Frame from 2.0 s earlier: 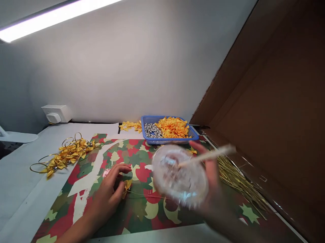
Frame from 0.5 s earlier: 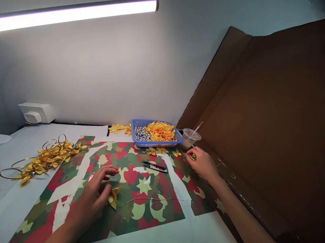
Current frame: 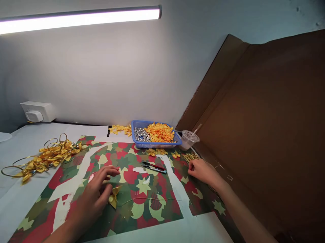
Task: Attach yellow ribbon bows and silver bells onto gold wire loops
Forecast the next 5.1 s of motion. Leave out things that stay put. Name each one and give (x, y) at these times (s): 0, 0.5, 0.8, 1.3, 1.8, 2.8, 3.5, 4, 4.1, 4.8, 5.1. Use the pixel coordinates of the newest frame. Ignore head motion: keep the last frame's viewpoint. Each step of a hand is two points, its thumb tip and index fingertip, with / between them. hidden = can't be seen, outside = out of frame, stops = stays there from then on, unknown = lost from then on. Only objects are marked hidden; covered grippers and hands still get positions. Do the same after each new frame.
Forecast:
gold wire strip: hidden (131, 188) (129, 190) (134, 186) (141, 191) (135, 210) (135, 211) (135, 210) (135, 210) (135, 209) (134, 207)
left hand: (109, 183)/(118, 178) (126, 196)/(130, 189) (127, 200)/(128, 206) (129, 205)/(130, 211) (133, 216)/(137, 222) (135, 205)/(133, 215) (134, 203)/(133, 213) (134, 202)/(134, 210) (134, 201)/(134, 210) (134, 201)/(134, 212) (134, 200)/(135, 209)
right hand: (192, 169)/(191, 172) (137, 191)/(131, 197) (132, 203)/(125, 203) (139, 189)/(137, 184) (145, 173)/(151, 166) (143, 200)/(138, 197) (142, 204)/(137, 199) (142, 210)/(135, 202) (143, 210)/(134, 202) (141, 210)/(132, 203) (142, 208)/(131, 199)

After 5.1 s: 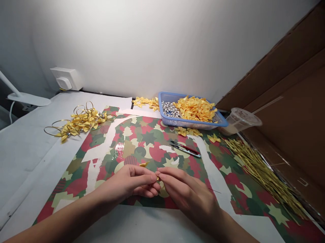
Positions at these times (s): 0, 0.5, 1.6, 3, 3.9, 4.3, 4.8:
gold wire strip: (160, 184) (161, 182) (162, 184) (164, 190) stops
left hand: (161, 176)/(161, 185) (159, 172)/(162, 180) (161, 175)/(160, 185) (162, 185)/(161, 193) stops
right hand: (169, 186)/(159, 177) (167, 178)/(160, 166) (166, 175)/(162, 176) (166, 183)/(163, 187) (162, 184)/(160, 187) (168, 185)/(158, 187) (172, 186)/(161, 186)

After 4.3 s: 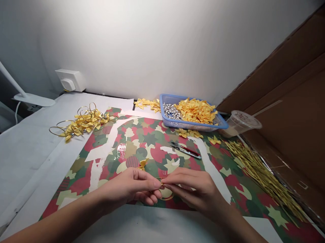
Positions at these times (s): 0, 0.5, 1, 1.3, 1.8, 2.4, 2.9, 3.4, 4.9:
right hand: (169, 185)/(160, 187) (174, 185)/(163, 185) (176, 183)/(163, 182) (175, 187)/(161, 183) (176, 188)/(162, 182) (177, 190)/(164, 184) (176, 192)/(162, 185) (175, 191)/(163, 186) (171, 190)/(162, 190)

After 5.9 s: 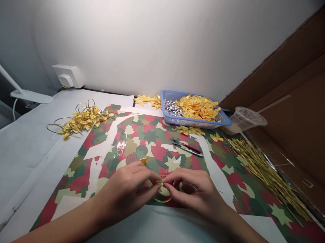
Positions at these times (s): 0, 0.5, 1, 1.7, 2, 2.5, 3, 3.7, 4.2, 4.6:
gold wire strip: (163, 192) (161, 189) (161, 188) (161, 187) (160, 188) (161, 194) (166, 187) (160, 182) (160, 185) (166, 188)
left hand: (156, 183)/(160, 185) (156, 180)/(160, 183) (155, 179)/(159, 185) (154, 179)/(158, 185) (154, 180)/(157, 186) (156, 182)/(157, 190) (158, 181)/(154, 188) (159, 187)/(138, 183) (161, 188)/(136, 185) (160, 185)/(154, 193)
right hand: (165, 184)/(163, 189) (166, 181)/(163, 186) (166, 183)/(162, 186) (167, 183)/(161, 184) (168, 183)/(161, 185) (165, 186)/(161, 190) (170, 173)/(166, 176) (163, 191)/(161, 184) (164, 189)/(162, 186) (163, 186)/(163, 186)

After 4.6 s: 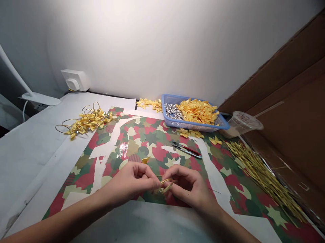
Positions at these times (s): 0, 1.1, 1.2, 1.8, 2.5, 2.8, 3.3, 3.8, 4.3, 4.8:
gold wire strip: (166, 185) (166, 189) (161, 187) (158, 193) (162, 179) (161, 180) (160, 181) (162, 183) (163, 183) (162, 179)
yellow ribbon bow with bell: (145, 161) (145, 166) (147, 168) (152, 166) (156, 173) (156, 173) (156, 174) (158, 176) stops
left hand: (161, 182)/(155, 189) (144, 169)/(140, 169) (146, 168)/(142, 171) (154, 165)/(147, 164) (159, 172)/(156, 174) (158, 173)/(157, 174) (159, 173)/(157, 177) (160, 174)/(157, 180) (161, 174)/(157, 179) (158, 178)/(155, 179)
right hand: (163, 183)/(164, 184) (164, 177)/(164, 182) (161, 178)/(161, 184) (156, 182)/(156, 186) (162, 170)/(162, 176) (161, 171)/(161, 177) (160, 172)/(161, 178) (160, 173)/(161, 179) (161, 173)/(162, 179) (163, 171)/(163, 177)

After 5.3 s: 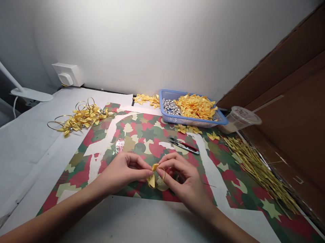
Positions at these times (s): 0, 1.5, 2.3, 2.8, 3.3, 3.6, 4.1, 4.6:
gold wire strip: (157, 175) (141, 151) (147, 167) (148, 169) (148, 169) (148, 167) (149, 166) (152, 166)
yellow ribbon bow with bell: (153, 174) (143, 151) (152, 166) stops
needle with thread: (213, 186) (186, 143) (162, 166) (165, 165) (165, 165) (163, 165) (165, 166) (163, 168)
left hand: (154, 175)/(151, 176) (145, 152)/(140, 153) (154, 166)/(143, 171) (155, 168)/(145, 173) (155, 169)/(145, 174) (154, 167)/(143, 172) (154, 167)/(148, 165) (153, 166)/(153, 164)
right hand: (159, 170)/(158, 174) (190, 144)/(187, 146) (173, 166)/(180, 167) (175, 166)/(186, 169) (173, 165)/(186, 170) (171, 168)/(181, 171) (173, 168)/(173, 170) (171, 170)/(169, 172)

